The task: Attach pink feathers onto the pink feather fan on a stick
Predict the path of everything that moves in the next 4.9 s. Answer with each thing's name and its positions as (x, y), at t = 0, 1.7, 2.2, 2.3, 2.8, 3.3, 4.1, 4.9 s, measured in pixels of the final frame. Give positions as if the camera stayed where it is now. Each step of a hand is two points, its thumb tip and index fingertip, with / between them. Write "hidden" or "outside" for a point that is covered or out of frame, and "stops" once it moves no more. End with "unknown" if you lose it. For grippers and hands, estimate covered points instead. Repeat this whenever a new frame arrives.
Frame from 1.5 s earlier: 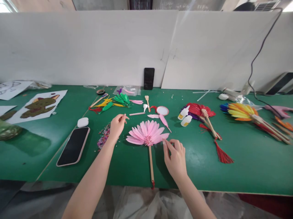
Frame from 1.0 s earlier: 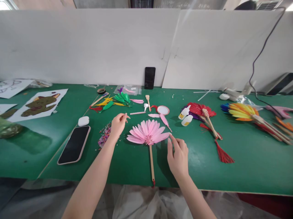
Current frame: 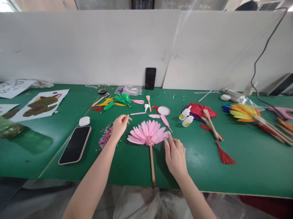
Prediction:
left hand: (129, 115)/(131, 120) (128, 115)/(129, 120) (130, 114)/(130, 117) (131, 114)/(130, 116) (151, 130)/(147, 118) (145, 123)/(140, 112) (138, 120)/(137, 115) (137, 105)/(140, 99)

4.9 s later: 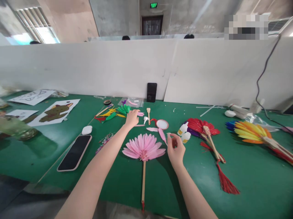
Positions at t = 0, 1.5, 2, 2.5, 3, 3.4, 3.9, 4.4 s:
bunch of pink feathers: (140, 114) (95, 113) hidden (65, 124) (89, 139) (93, 144) (83, 150) (86, 151)
left hand: (137, 118)/(140, 111) (103, 104)/(107, 106) outside (83, 117)/(87, 116) (97, 129)/(103, 126) (102, 136)/(106, 139) (94, 138)/(98, 141) (96, 138)/(101, 138)
right hand: (169, 137)/(169, 135) (110, 134)/(109, 137) (102, 144)/(99, 139) (107, 126)/(103, 123) (107, 117)/(101, 132) (118, 115)/(116, 126) (141, 127)/(139, 129) (104, 153)/(102, 146)

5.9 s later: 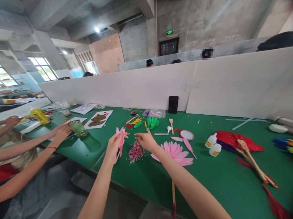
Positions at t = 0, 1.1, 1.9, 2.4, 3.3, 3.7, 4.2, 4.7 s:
bunch of pink feathers: (121, 139) (164, 130) (169, 127) (165, 128) (159, 128) (155, 129) (163, 128) (162, 128)
single pink feather: hidden hidden hidden hidden (182, 127) (178, 126) (168, 129) (167, 129)
left hand: (124, 132)/(126, 133) (166, 127)/(162, 134) (166, 128)/(165, 135) (167, 129)/(166, 134) (160, 125)/(160, 132) (156, 126)/(155, 129) (166, 129)/(166, 133) (166, 130)/(164, 136)
right hand: (136, 139)/(134, 137) (164, 137)/(164, 142) (170, 133)/(169, 138) (169, 132)/(168, 137) (179, 130)/(177, 134) (175, 130)/(173, 133) (168, 136)/(168, 140) (168, 134)/(168, 141)

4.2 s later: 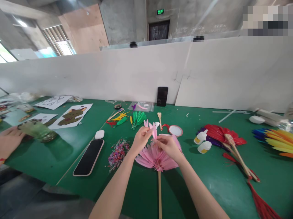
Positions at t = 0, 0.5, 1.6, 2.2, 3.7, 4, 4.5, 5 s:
single pink feather: (155, 132) (153, 132) (174, 129) (166, 132) stops
left hand: (152, 129)/(153, 133) (153, 131)/(150, 137) (142, 126)/(141, 134) (144, 125)/(142, 133) (157, 134)/(156, 138) stops
right hand: (154, 140)/(155, 143) (154, 137)/(154, 145) (173, 128)/(170, 135) (168, 131)/(169, 128) (154, 146)/(149, 144) stops

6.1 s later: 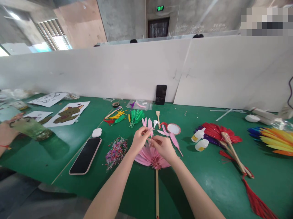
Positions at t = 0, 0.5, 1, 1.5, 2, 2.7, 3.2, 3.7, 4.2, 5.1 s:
left hand: (152, 130)/(151, 134) (152, 131)/(149, 135) (152, 129)/(150, 135) (152, 130)/(150, 139) (152, 129)/(151, 137) (152, 129)/(150, 137) (147, 125)/(147, 134) unknown
right hand: (150, 139)/(152, 145) (149, 139)/(156, 149) (151, 136)/(151, 142) (151, 137)/(154, 144) (154, 135)/(155, 143) (153, 135)/(154, 144) (154, 133)/(158, 144) (120, 145)/(123, 148) (124, 142)/(122, 143) (159, 151)/(155, 153)

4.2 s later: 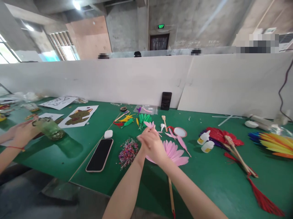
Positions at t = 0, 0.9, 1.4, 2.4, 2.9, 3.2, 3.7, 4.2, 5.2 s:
single pink feather: hidden (171, 133) (173, 135) (175, 138) (178, 140) (175, 139) (171, 144) (168, 135) (168, 136)
right hand: (142, 139)/(139, 140) (174, 147)/(169, 150) (174, 148)/(169, 152) (175, 153)/(172, 154) (173, 150)/(171, 152) (173, 149)/(171, 152) (169, 152)/(168, 156) (170, 148)/(169, 151) (172, 145)/(175, 155)

